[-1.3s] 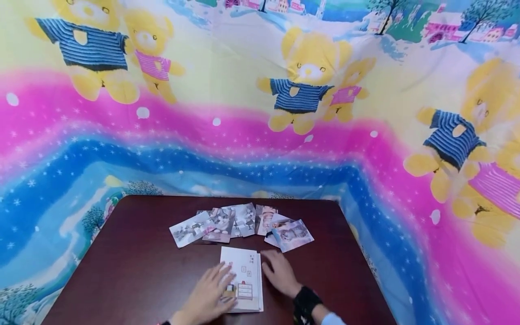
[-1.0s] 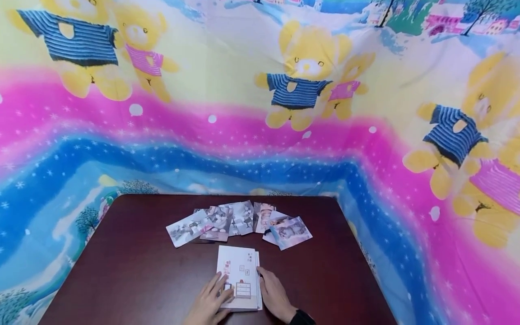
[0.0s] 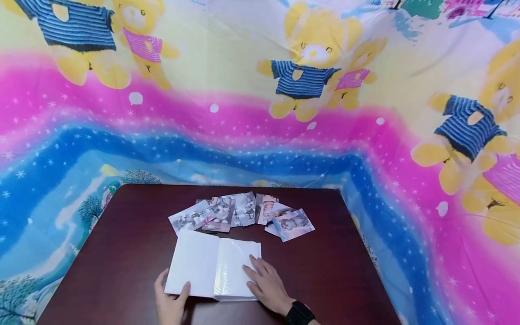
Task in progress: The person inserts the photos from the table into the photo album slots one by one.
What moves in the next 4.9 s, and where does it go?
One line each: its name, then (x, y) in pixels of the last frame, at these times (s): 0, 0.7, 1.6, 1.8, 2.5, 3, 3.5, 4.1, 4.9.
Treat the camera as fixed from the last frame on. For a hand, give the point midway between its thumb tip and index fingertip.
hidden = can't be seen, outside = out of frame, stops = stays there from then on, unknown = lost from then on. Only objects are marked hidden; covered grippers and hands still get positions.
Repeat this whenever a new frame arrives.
pale gray photo with pink corner: (192, 218) (192, 218) (191, 219) (192, 218) (200, 212) (224, 229) (233, 240) (234, 243) (242, 214)
left hand: (178, 278) (201, 287) (184, 234) (182, 235) (190, 225) (223, 249) (211, 240) (218, 243) (235, 261)
right hand: (245, 276) (242, 282) (249, 277) (248, 278) (241, 255) (234, 232) (241, 241) (246, 239) (254, 217)

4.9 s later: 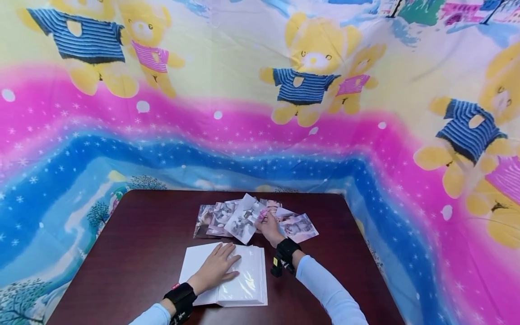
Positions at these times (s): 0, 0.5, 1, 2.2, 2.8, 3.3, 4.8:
pale gray photo with pink corner: (245, 218) (245, 222) (247, 226) (238, 266) (237, 271) (231, 263) hidden
left hand: (239, 265) (239, 265) (238, 265) (231, 293) (231, 293) (232, 279) (210, 237)
right hand: (257, 222) (255, 225) (256, 229) (247, 241) (242, 245) (238, 236) (256, 256)

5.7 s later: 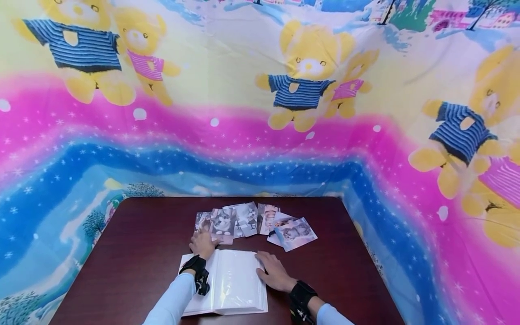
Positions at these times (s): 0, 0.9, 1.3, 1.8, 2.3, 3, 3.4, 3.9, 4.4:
mauve photo of gray-and-white cat: (222, 225) (216, 221) (204, 226) (226, 251) (242, 227) (240, 225) (241, 233) stops
left hand: (212, 238) (206, 232) (195, 245) (214, 268) (233, 272) (239, 272) stops
right hand: (255, 263) (255, 260) (246, 249) (239, 247) (257, 227) (254, 225) (257, 230) (256, 222) (255, 221)

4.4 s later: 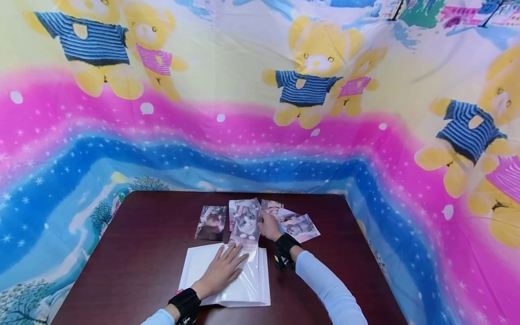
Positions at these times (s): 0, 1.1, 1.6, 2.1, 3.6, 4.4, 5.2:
mauve photo of gray-and-white cat: (246, 226) (241, 247) (239, 269) (238, 268) hidden hidden hidden
left hand: (244, 263) (235, 294) (235, 293) (236, 283) (202, 239) (202, 233) (202, 231)
right hand: (259, 217) (250, 227) (249, 242) (248, 234) (250, 259) (250, 258) (243, 239)

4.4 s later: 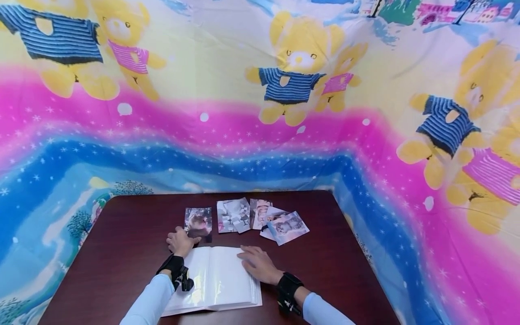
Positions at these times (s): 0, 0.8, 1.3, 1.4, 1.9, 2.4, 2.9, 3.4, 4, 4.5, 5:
dark brown photo: (198, 225) (203, 224) (219, 243) (220, 244) (228, 227) (231, 220) (231, 227) (235, 229) (234, 230) (230, 235) (228, 245)
left hand: (189, 236) (189, 235) (204, 254) (207, 254) (225, 268) (229, 273) (229, 273) (229, 273) (227, 270) (228, 271) (219, 297)
right hand: (240, 260) (232, 241) (233, 239) (234, 236) (243, 218) (247, 213) (251, 212) (252, 217) (247, 216) (238, 216) (237, 224)

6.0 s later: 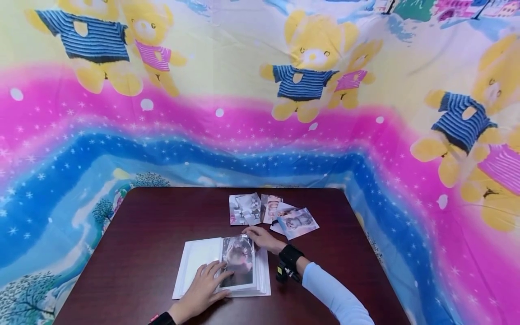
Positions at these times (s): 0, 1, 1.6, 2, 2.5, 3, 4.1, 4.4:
pink and blue cat photo: (298, 223) (298, 223) (298, 223) (296, 223) (297, 223) (297, 224) (239, 240) (238, 246)
left hand: (231, 281) (197, 254) (205, 266) (224, 272) (229, 278) (233, 279) (235, 254) (231, 256)
right hand: (245, 234) (242, 256) (284, 229) (307, 224) (306, 225) (314, 223) (258, 253) (256, 242)

